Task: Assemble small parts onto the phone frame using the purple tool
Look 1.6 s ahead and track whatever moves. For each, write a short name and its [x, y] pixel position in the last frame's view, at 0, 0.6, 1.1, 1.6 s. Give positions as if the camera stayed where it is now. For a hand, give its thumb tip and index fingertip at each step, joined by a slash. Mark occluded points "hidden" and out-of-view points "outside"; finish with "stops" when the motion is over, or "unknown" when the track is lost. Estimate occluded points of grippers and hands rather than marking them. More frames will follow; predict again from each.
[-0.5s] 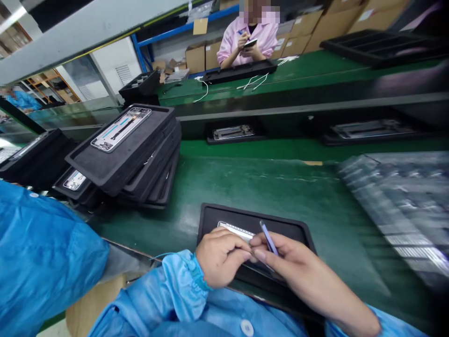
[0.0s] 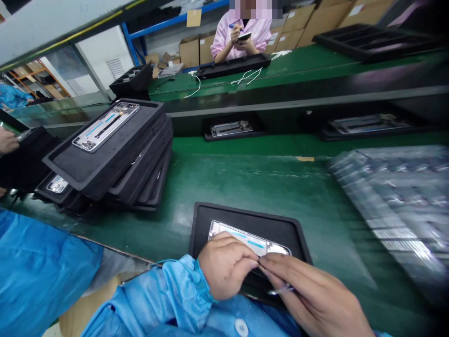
purple tool: [282, 289] [250, 243] [251, 250] [250, 257]
left hand: [258, 260]/[261, 264] [232, 235]/[234, 228] stops
right hand: [274, 272]/[258, 264] [261, 241]/[253, 235] [263, 247]/[253, 238] [263, 257]/[252, 239]

